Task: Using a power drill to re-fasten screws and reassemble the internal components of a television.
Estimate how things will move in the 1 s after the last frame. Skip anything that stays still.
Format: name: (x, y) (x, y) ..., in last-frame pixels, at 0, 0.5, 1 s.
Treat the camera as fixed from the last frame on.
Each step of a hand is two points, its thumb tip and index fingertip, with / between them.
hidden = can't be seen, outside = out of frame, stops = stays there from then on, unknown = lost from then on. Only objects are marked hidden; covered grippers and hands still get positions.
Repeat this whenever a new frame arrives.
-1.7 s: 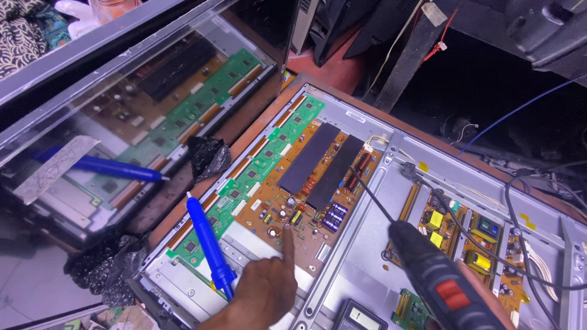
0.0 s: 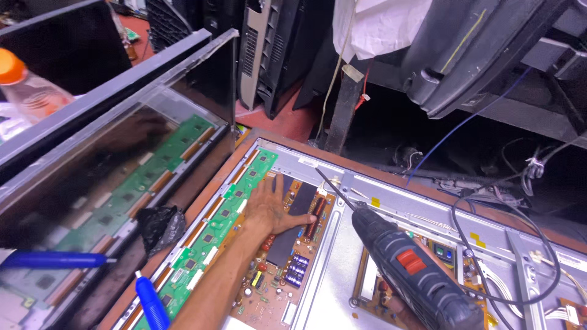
left hand: (320, 222)/(279, 179) (307, 270)/(278, 204) (305, 273)/(286, 208)

